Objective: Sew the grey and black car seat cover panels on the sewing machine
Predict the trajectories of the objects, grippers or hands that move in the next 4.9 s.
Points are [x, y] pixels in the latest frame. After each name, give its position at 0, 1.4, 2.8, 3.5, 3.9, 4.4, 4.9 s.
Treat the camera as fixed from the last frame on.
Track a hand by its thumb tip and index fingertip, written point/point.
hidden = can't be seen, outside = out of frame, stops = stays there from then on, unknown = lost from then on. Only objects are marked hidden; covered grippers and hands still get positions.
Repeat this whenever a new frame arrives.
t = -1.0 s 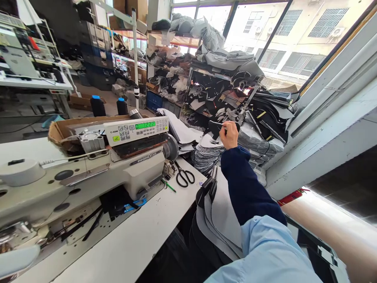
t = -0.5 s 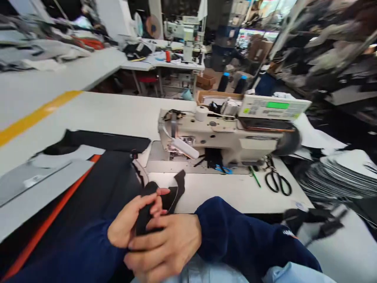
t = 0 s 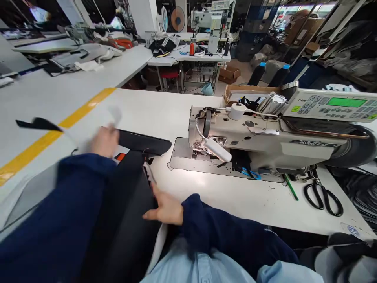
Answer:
small curved grey and black fabric strip: hidden [161, 149] [173, 145] [176, 145] [178, 145] [176, 145] [175, 148]
large grey and black seat cover with orange stripe: [118, 208] [127, 214] [137, 219] [144, 214] [146, 209] [146, 208] [149, 204]
right hand: [139, 221]/[144, 187] [164, 183]/[165, 185] [183, 177]/[182, 176] [185, 176]/[184, 177] [190, 171]/[189, 172] [194, 168]/[191, 169] [190, 178]/[188, 179]

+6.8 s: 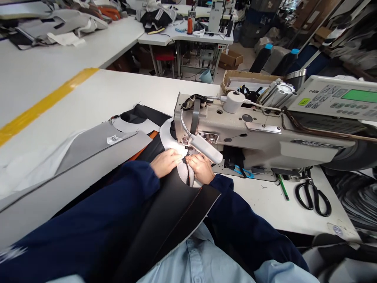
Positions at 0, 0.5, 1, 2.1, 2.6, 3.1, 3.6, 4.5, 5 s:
small curved grey and black fabric strip: [168, 140] [173, 144] [173, 143] [180, 147] [180, 147] [180, 147] [180, 147] [178, 146] [176, 142]
large grey and black seat cover with orange stripe: [135, 200] [122, 188] [117, 163] [117, 161] [118, 163] [125, 164] [123, 166] [121, 162] [122, 158]
left hand: [177, 163]/[180, 161] [121, 173]/[134, 168] [175, 155]/[181, 158] [179, 178]/[178, 180] [175, 177]/[179, 177] [175, 165]/[181, 165] [181, 183]/[184, 171] [182, 154]/[181, 160] unknown
right hand: [191, 165]/[184, 161] [181, 176]/[177, 169] [177, 176]/[176, 169] [175, 187]/[174, 186] [190, 161]/[187, 154] [182, 159]/[179, 163] [189, 181]/[183, 179] [184, 169]/[181, 172] [183, 164]/[177, 163]

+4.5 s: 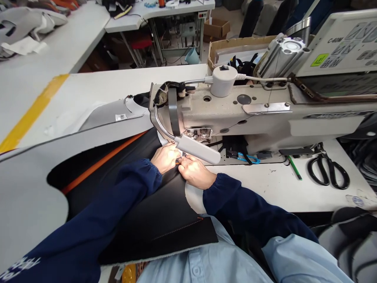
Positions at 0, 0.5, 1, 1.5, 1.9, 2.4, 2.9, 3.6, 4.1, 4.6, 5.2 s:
small curved grey and black fabric strip: [171, 146] [168, 142] [165, 138] [171, 142] [170, 146] [171, 147] [173, 147] [177, 147] [176, 145] stops
large grey and black seat cover with orange stripe: [112, 177] [113, 171] [110, 170] [111, 170] [111, 169] [109, 168] [109, 168] [110, 171] [111, 166] stops
right hand: [183, 168]/[181, 171] [181, 163]/[176, 163] [175, 169]/[174, 169] [179, 168]/[179, 172] [182, 171]/[180, 174] [185, 150]/[181, 147] unknown

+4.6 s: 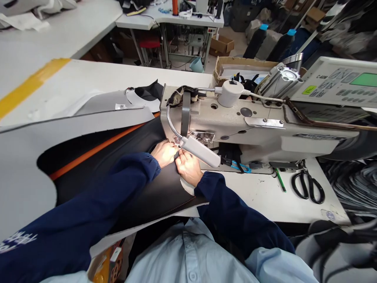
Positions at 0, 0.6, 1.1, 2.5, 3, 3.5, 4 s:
small curved grey and black fabric strip: [174, 145] [175, 145] [172, 146] [164, 132] [162, 145] [163, 144] [160, 146]
left hand: [174, 151]/[177, 154] [169, 147]/[175, 148] [175, 155]/[174, 155] [171, 152]/[171, 152] [173, 156]/[174, 157] [174, 158]/[172, 161] [174, 158]/[176, 159]
right hand: [180, 163]/[177, 161] [178, 163]/[175, 158] [177, 163]/[175, 159] [176, 173]/[169, 166] [173, 170]/[171, 167] [176, 168]/[172, 168] [177, 169]/[170, 165]

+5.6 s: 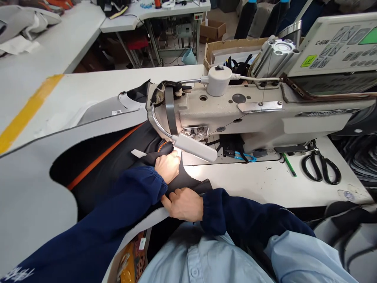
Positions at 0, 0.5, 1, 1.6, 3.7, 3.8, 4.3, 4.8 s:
small curved grey and black fabric strip: [154, 158] [153, 160] [156, 156] [171, 153] [175, 148] stops
large grey and black seat cover with orange stripe: [112, 165] [112, 165] [112, 160] [112, 155] [98, 135] stops
left hand: [176, 162]/[176, 163] [176, 163]/[178, 163] [172, 163]/[175, 161] [173, 164]/[175, 163] [176, 156]/[180, 154] [172, 155]/[178, 152] [177, 161]/[179, 161] [175, 152]/[178, 155]
right hand: [167, 208]/[160, 197] [167, 202]/[168, 199] [170, 193]/[171, 189] [177, 208]/[174, 202] [176, 180]/[169, 178] [182, 177]/[172, 174] [175, 175]/[171, 172] [177, 175]/[169, 169]

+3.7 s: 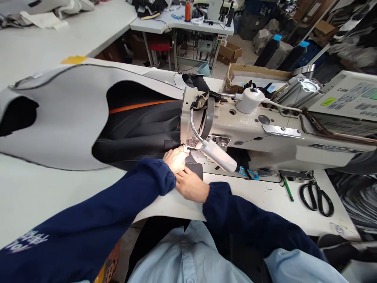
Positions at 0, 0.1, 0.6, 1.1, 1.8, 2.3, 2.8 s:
right hand: [178, 183]/[171, 179] [185, 180]/[175, 176] [178, 177]/[174, 174] [181, 177]/[174, 170] [176, 186]/[174, 171] [169, 186]/[171, 169] [167, 185]/[170, 168]

